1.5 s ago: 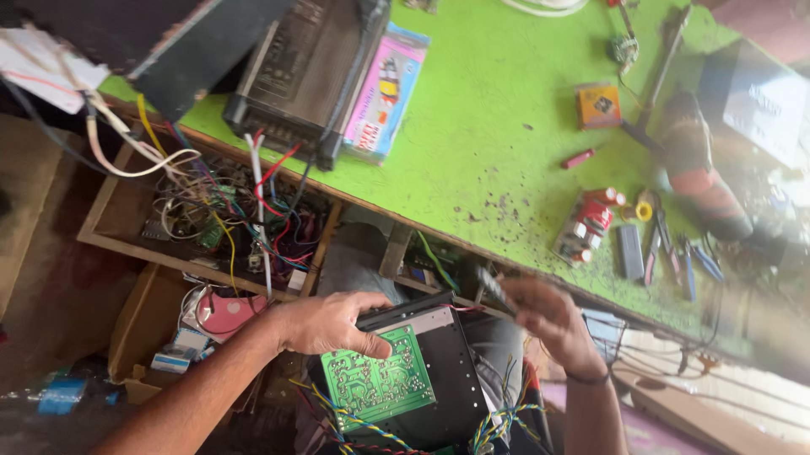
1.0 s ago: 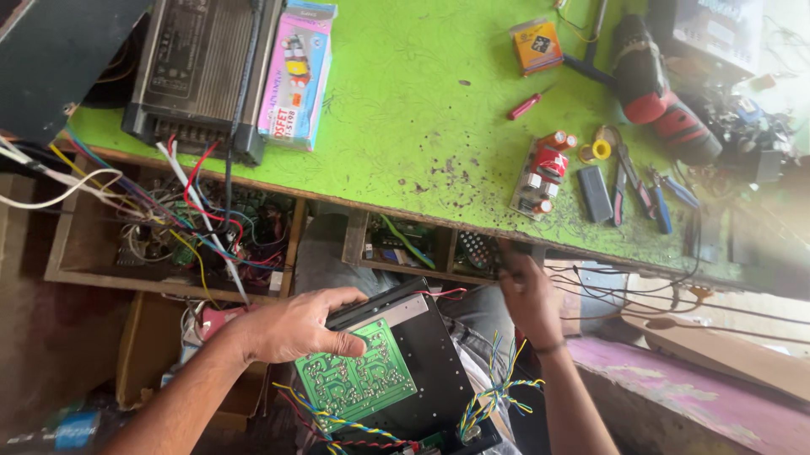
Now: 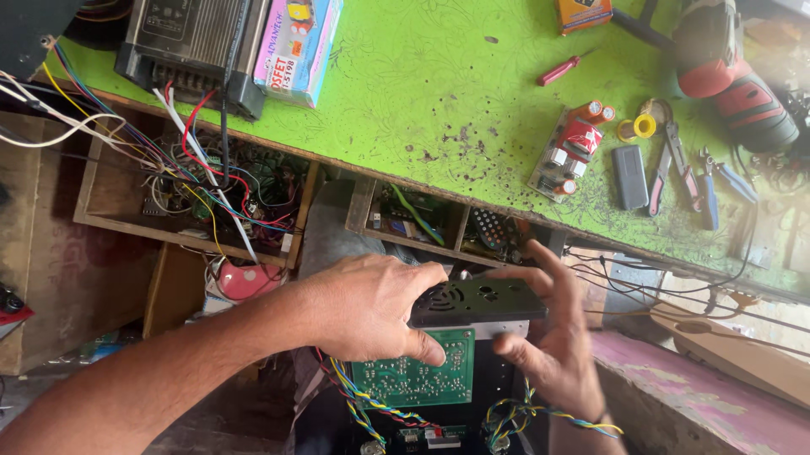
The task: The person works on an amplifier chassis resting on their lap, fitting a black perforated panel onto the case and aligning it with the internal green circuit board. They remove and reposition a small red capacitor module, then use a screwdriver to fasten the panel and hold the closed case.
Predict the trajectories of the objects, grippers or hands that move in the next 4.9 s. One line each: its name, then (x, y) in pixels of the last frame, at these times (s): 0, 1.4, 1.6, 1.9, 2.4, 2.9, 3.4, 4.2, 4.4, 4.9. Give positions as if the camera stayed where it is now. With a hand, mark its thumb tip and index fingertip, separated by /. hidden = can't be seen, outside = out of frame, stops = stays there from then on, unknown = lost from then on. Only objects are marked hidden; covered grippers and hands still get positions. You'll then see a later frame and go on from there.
left hand: (437, 365)/(429, 297) (426, 342)/(422, 270) (437, 338)/(430, 269) (444, 332)/(433, 278) (445, 353)/(431, 284) (439, 351)/(424, 286) (445, 263)/(448, 276) (425, 350)/(444, 273) (418, 347)/(437, 276) (422, 354)/(444, 275)
right hand: (500, 349)/(522, 258) (647, 321)/(724, 274) (535, 297)/(568, 231) (474, 299)/(477, 256) (468, 324)/(496, 278) (459, 325)/(493, 280) (463, 321)/(496, 279) (445, 329)/(478, 286) (472, 341)/(507, 265) (492, 324)/(511, 301)

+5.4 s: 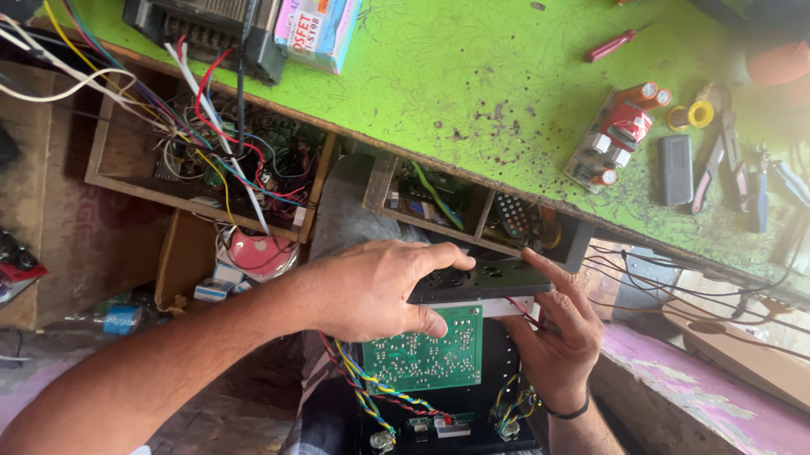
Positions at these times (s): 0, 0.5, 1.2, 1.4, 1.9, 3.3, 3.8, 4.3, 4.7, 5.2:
black amplifier chassis with green circuit board: (449, 354) (447, 354) (445, 353) (445, 353) (449, 362) (436, 360) (424, 349) (424, 350) (424, 350) (470, 292)
left hand: (443, 337)/(463, 263) (438, 333)/(458, 262) (436, 338)/(457, 262) (436, 335)/(457, 259) (452, 336)/(475, 257) (453, 348)/(419, 279) (428, 316)/(414, 262) (424, 316)/(407, 266) (427, 323)/(412, 270) (413, 264)/(437, 224)
right hand: (498, 310)/(521, 280) (494, 309)/(526, 287) (491, 312)/(525, 287) (491, 311)/(524, 286) (473, 321)/(516, 238) (464, 326)/(484, 268) (549, 294)/(526, 236) (485, 344)/(468, 293) (482, 350)/(472, 295) (517, 374)/(546, 268)

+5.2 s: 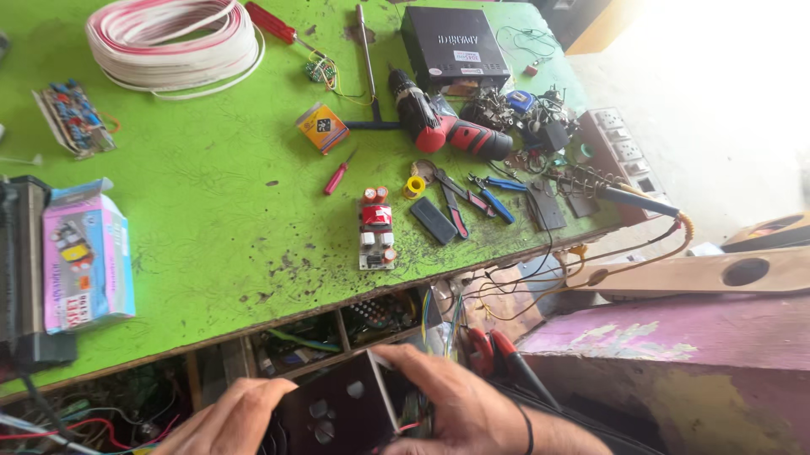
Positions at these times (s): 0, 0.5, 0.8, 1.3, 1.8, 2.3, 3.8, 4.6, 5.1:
black amplifier chassis with green circuit board: (335, 411) (313, 369) (311, 353) (318, 352) (318, 355) (319, 357) outside stops
left hand: (287, 421)/(290, 371) (320, 431)/(318, 409) (307, 418)/(306, 412) (312, 429)/(314, 417) (315, 435)/(314, 426) (313, 439)/(316, 428) (369, 430)/(350, 376) outside/(349, 348) (337, 449)/(347, 349)
right hand: outside/(371, 352) (377, 401)/(420, 340) (413, 370)/(431, 310) (358, 423)/(336, 408) (352, 428)/(329, 428) (354, 430)/(334, 427) (388, 399)/(385, 359) (383, 387)/(383, 354) (382, 389)/(383, 355)

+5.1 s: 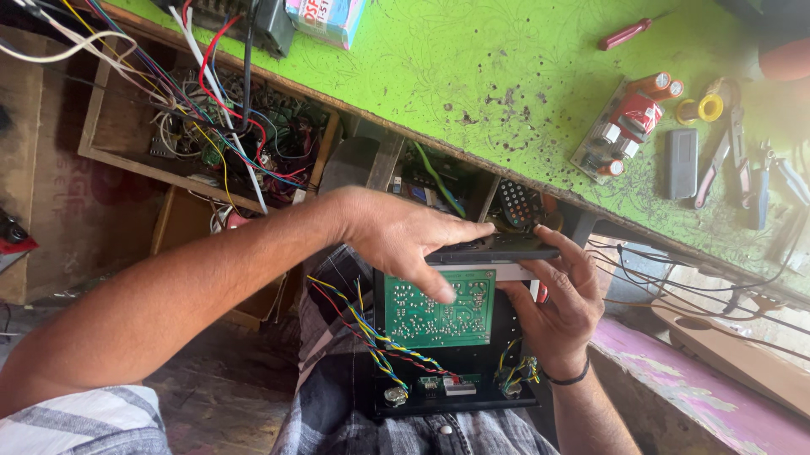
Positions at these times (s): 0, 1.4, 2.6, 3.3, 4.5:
black amplifier chassis with green circuit board: (456, 320) (448, 320) (455, 327) (454, 322) (432, 314)
red module with orange capacitors: (626, 126) (626, 126) (626, 126) (626, 126) (645, 185)
left hand: (438, 300)/(489, 224) (438, 286)/(476, 227) (452, 303)/(484, 233) (448, 298)/(481, 229) (416, 275)/(434, 211)
right hand: (496, 281)/(523, 256) (512, 283)/(532, 260) (522, 295)/(548, 266) (522, 284)/(539, 264) (624, 203)/(705, 138)

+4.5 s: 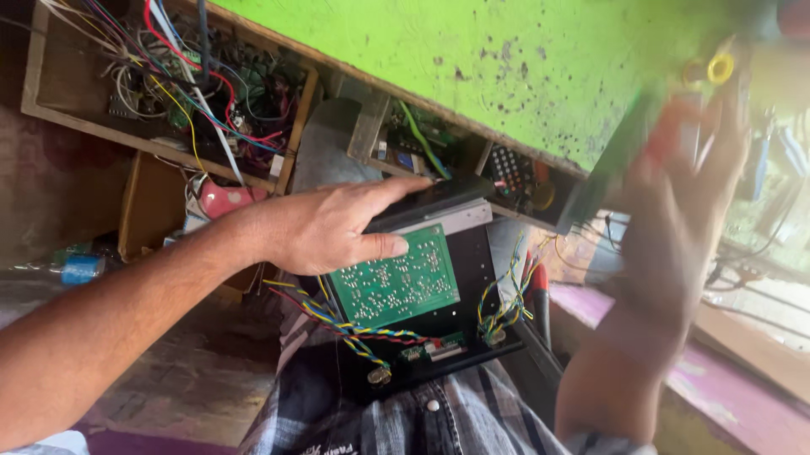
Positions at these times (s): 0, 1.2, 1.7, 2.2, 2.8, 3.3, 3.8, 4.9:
red module with orange capacitors: (648, 152) (475, 282) (455, 271) (446, 269) (445, 266) (448, 265) (448, 269) (447, 273)
left hand: (401, 247)/(421, 179) (408, 259)/(429, 185) (378, 257)/(401, 186) stops
right hand: (623, 172)/(713, 101) (467, 309)/(492, 252) (463, 303)/(480, 248) (455, 301)/(472, 260) (455, 299)/(470, 261) (456, 297)/(473, 260) (456, 301)/(472, 254) (457, 308)/(477, 273)

